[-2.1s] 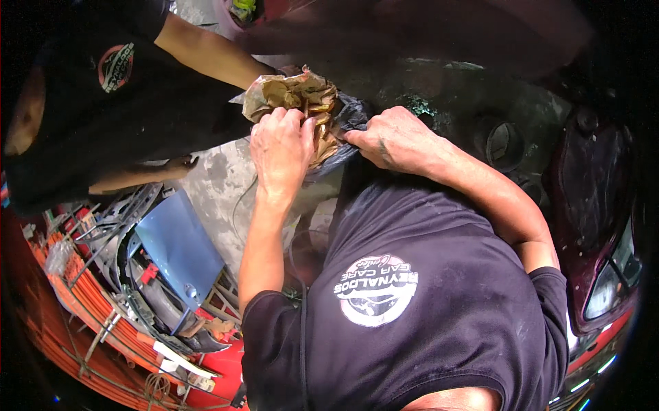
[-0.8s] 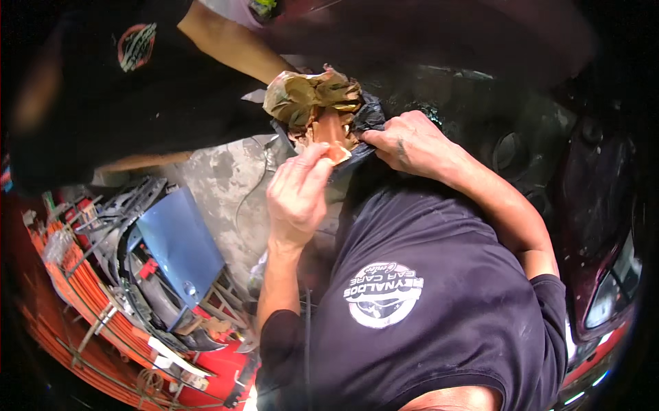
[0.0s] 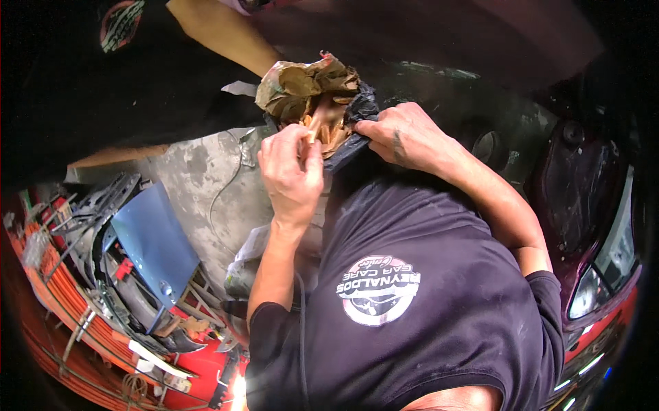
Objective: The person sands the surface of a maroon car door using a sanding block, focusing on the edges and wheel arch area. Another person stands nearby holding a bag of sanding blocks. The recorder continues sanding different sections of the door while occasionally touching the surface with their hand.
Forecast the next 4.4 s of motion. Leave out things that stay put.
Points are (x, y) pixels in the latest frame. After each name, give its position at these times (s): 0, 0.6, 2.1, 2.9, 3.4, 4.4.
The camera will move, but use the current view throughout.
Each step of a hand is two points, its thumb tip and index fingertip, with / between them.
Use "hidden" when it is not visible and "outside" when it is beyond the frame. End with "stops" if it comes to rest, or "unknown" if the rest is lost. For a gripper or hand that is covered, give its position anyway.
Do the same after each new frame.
golden-brown fried snack roll: (322, 120) (300, 112) hidden hidden hidden hidden
left hand: (314, 144)/(303, 129) (288, 119)/(282, 107) (291, 161)/(304, 146) (302, 173)/(310, 153) (301, 176)/(312, 149) (466, 164)/(459, 134)
right hand: (378, 140)/(370, 132) (372, 138)/(372, 133) (373, 141)/(360, 129) (372, 147)/(343, 125) (442, 108)/(440, 109) (482, 138)/(477, 124)

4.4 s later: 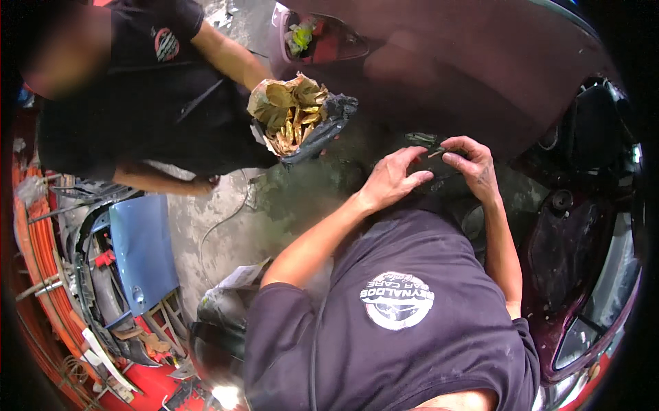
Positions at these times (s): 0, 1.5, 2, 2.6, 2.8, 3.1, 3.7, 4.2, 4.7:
dark gray sanding pad: (437, 151) (521, 211) (464, 230) (462, 230) (462, 230) (524, 191) hidden hidden hidden
left hand: (429, 178)/(425, 154) (513, 201)/(516, 194) unknown
right hand: (447, 158)/(444, 147) (523, 217)/(520, 207) (463, 231)/(466, 229) (446, 237)/(448, 238) (461, 228)/(461, 226) (525, 193)/(527, 186) (551, 144)/(555, 134) (546, 135)/(543, 125) (541, 121)/(538, 112)

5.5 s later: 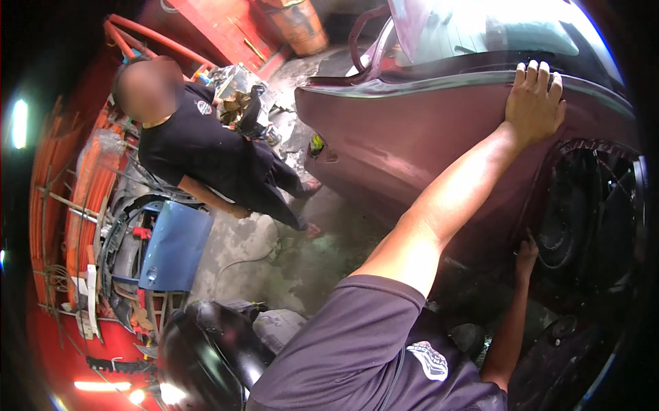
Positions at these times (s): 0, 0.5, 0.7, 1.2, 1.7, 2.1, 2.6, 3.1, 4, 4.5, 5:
left hand: (561, 107)/(551, 75) (563, 114)/(555, 81) (562, 118)/(554, 85) (574, 131)/(570, 102) (575, 141)/(574, 110) (582, 146)/(582, 114) (578, 144)/(578, 112) (577, 144)/(577, 111) (579, 142)/(579, 110) (582, 147)/(581, 113) unknown
right hand: (524, 242)/(527, 227) (522, 244)/(526, 228) (521, 244)/(524, 229) (531, 252)/(528, 246) (524, 256)/(526, 248) (537, 262)/(540, 256) (530, 258)/(533, 255) (534, 258)/(536, 254) stops

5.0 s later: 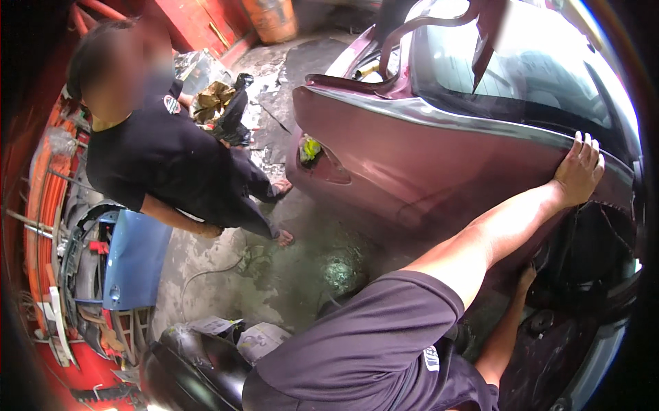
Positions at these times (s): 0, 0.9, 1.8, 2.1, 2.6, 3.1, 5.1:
dark gray sanding pad: hidden hidden hidden hidden (511, 262) (516, 243) (484, 260)
right hand: (523, 261)/(524, 256) (521, 261)/(522, 253) (521, 257)/(522, 252) (519, 256)/(520, 250) (510, 265)/(510, 256) (511, 252)/(516, 240) (479, 268)/(484, 256)

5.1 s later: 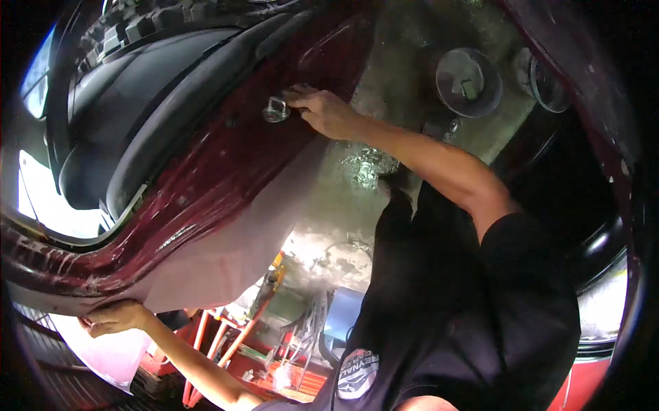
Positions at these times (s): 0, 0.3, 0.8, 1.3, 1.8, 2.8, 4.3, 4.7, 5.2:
dark gray sanding pad: (297, 95) (310, 73) (302, 96) (324, 91) (271, 129) hidden (245, 118) (192, 164) (127, 230)
left hand: (86, 318)/(80, 312) (85, 318)/(80, 314) (84, 319)/(82, 314) (82, 312)/(79, 307) (84, 309)/(81, 307) (86, 286)/(82, 289) (95, 276)/(84, 280) (88, 285)/(80, 285) (88, 277)/(76, 282)
right hand: (309, 106)/(289, 97) (321, 84)/(306, 74) (320, 107)/(300, 93) (323, 126)/(306, 99) (288, 164)/(269, 139) (166, 244)/(131, 235) (259, 120)/(243, 108) (179, 173)/(178, 150) (154, 244)/(126, 235)

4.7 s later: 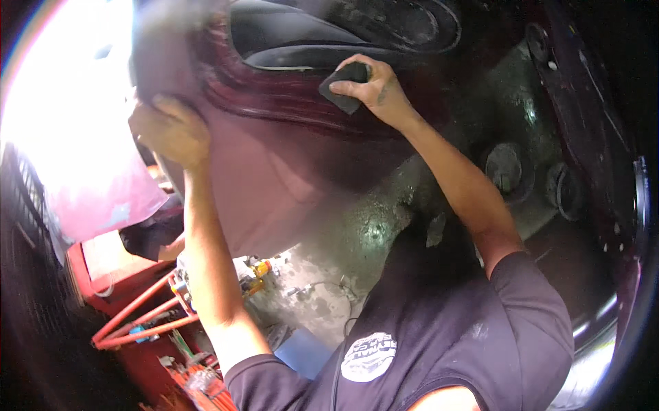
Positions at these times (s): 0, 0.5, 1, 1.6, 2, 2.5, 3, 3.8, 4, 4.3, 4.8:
dark gray sanding pad: (346, 86) (261, 83) hidden hidden hidden hidden hidden hidden hidden hidden hidden
left hand: (163, 95)/(144, 96) (174, 87)/(152, 83) (189, 60)/(156, 65) (195, 48)/(158, 51) (194, 46)/(158, 47) (192, 52)/(153, 53) (188, 57)/(154, 58) (189, 53)/(155, 53) (187, 61)/(154, 60) stops
right hand: (335, 84)/(341, 72) (267, 114)/(256, 86) (247, 65)/(248, 35) (253, 51)/(257, 18) outside (242, 16)/outside outside (243, 7)/outside (246, 66)/(252, 33) (250, 78)/(248, 41) (255, 75)/(251, 39)

